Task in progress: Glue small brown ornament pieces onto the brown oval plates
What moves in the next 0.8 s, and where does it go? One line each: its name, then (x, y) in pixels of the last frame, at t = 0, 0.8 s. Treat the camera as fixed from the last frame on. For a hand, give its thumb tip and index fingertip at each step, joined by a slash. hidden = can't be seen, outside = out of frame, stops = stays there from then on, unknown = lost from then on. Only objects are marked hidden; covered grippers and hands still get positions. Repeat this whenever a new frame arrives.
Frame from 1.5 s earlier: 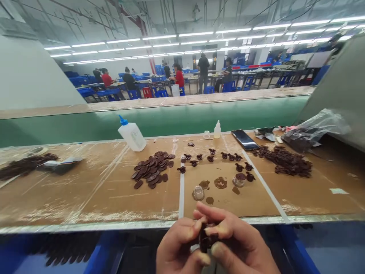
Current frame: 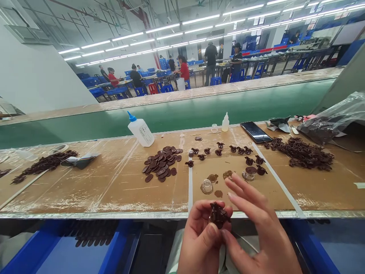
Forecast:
brown ornament on oval plate: (218, 215) (227, 211)
left hand: (214, 226)/(212, 207) (212, 211)/(218, 202)
right hand: (227, 225)/(226, 198) (235, 211)/(225, 199)

